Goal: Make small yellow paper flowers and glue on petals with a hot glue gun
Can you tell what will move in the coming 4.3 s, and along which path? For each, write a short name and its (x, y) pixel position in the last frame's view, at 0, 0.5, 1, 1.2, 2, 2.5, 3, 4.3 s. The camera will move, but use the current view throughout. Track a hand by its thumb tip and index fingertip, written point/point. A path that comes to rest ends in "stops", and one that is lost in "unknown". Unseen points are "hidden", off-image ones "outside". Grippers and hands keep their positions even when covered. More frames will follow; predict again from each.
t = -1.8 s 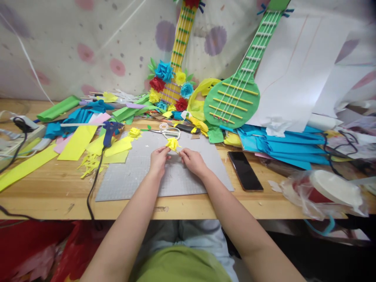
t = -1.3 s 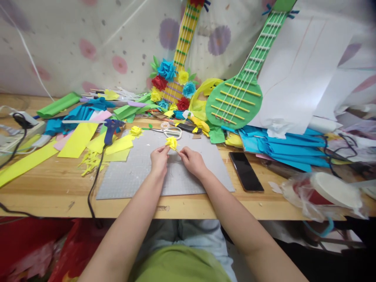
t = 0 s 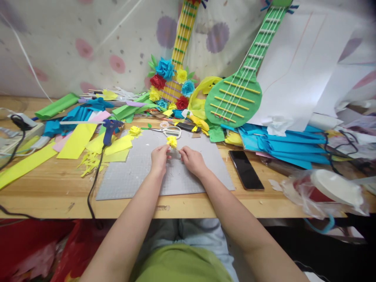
small yellow paper flower: (172, 141) (171, 143) (171, 142) (174, 142) (171, 145) (170, 146) (162, 143) (180, 143)
thin wooden stick: (180, 152) (179, 153) (179, 152) (182, 149) (181, 148) (181, 148) (185, 148) (187, 145)
left hand: (170, 145)/(170, 146) (171, 147)/(171, 147) (171, 145)/(171, 146) (171, 145)/(172, 145) (170, 144)/(163, 140) (170, 144)/(164, 140) (162, 144)/(157, 140) (180, 151)/(182, 146)
right hand: (180, 152)/(179, 155) (179, 153)/(179, 155) (179, 151)/(179, 154) (182, 150)/(182, 152) (182, 150)/(181, 153) (182, 150)/(181, 151) (184, 149)/(184, 151) (182, 146)/(183, 148)

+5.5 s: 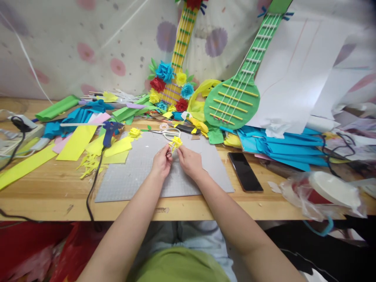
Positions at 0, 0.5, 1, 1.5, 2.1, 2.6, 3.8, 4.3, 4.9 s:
small yellow paper flower: (176, 143) (176, 142) (175, 142) (177, 142) (169, 140) (169, 140) (180, 143) (179, 143) (171, 144)
thin wooden stick: (179, 151) (179, 150) (178, 151) (178, 153) (176, 153) (175, 152) (186, 168) (186, 166) (176, 156)
right hand: (178, 150)/(178, 152) (179, 151)/(179, 153) (177, 153)/(176, 156) (178, 154)/(178, 158) (176, 155)/(176, 153) (175, 153)/(175, 153) (180, 151)/(179, 139) (178, 153)/(177, 139) (172, 156)/(178, 157)

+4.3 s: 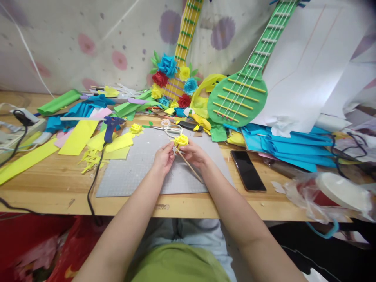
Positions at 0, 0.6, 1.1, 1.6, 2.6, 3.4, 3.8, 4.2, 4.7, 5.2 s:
small yellow paper flower: (182, 140) (173, 141) (173, 140) (171, 140) (172, 139) (172, 140) (172, 140) (174, 140) (174, 145) (174, 144)
thin wooden stick: (188, 164) (178, 153) (178, 151) (179, 150) (181, 147) (181, 149) (181, 150) (180, 151) (184, 151) (184, 150)
left hand: (175, 142)/(173, 144) (170, 141)/(168, 142) (168, 142)/(169, 142) (171, 143)/(169, 142) (169, 144)/(159, 143) stops
right hand: (180, 150)/(179, 136) (174, 153)/(180, 154) (177, 152)/(180, 155) (179, 150)/(179, 154) (181, 149)/(182, 151) (182, 150)/(183, 152) (181, 151)/(182, 152) (179, 145)/(174, 134) (169, 137)/(160, 130) (170, 137)/(161, 132)

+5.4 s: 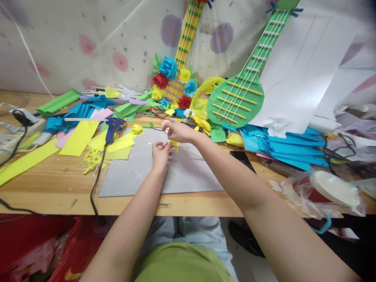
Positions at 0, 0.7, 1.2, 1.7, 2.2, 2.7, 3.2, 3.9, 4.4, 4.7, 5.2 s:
small yellow paper flower: (175, 144) (168, 138) (170, 138) (169, 138) (171, 138) (167, 141) (169, 141) (171, 139) (169, 141) (166, 140) (170, 141)
thin wooden stick: (185, 150) (181, 146) (179, 149) (179, 150) (180, 148) (177, 151) (180, 150) (181, 149) stops
left hand: (172, 143)/(162, 143) (165, 142)/(157, 145) (167, 143)/(159, 143) (167, 142)/(156, 144) (166, 142)/(157, 142) (163, 144)/(153, 143) (168, 144)/(156, 142) (169, 140)/(163, 142) (172, 144)/(162, 141) (167, 143)/(159, 142) (169, 140)/(163, 140)
right hand: (171, 137)/(162, 132) (182, 146)/(182, 148) (181, 148)/(182, 150) (180, 150)/(180, 152) (182, 150)/(182, 152) (179, 153)/(179, 155) (180, 151)/(180, 154) (183, 152)/(183, 152) (183, 151)/(183, 152) (184, 151)/(183, 151) (179, 152)/(182, 152)

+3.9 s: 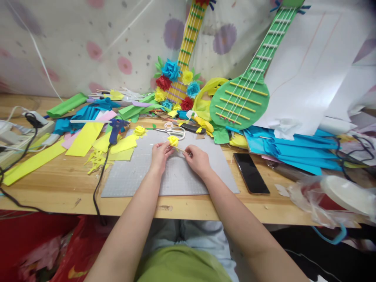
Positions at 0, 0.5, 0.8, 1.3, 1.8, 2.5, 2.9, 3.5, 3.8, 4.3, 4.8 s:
small yellow paper flower: (173, 141) (171, 142) (168, 142) (172, 143) (184, 140) (180, 141) (179, 143) (186, 145) stops
thin wooden stick: (183, 151) (183, 151) (182, 151) (185, 151) (190, 146) (191, 146) (192, 146) (194, 140) (194, 135) stops
left hand: (170, 142)/(164, 143) (174, 145)/(164, 143) (169, 145)/(160, 144) (171, 141)/(165, 142) (177, 144)/(174, 144) (182, 147)/(175, 144) (185, 150)/(180, 146) (189, 154)/(184, 148) (185, 151)/(182, 146) (184, 151)/(182, 148) (183, 148)/(182, 148)
right hand: (184, 153)/(185, 153) (185, 153)/(185, 153) (185, 153)/(185, 153) (181, 154)/(183, 153) (184, 147)/(185, 151) (182, 152)/(180, 153) (186, 147)/(190, 144) (189, 148)/(192, 141) (190, 147)/(193, 140) stops

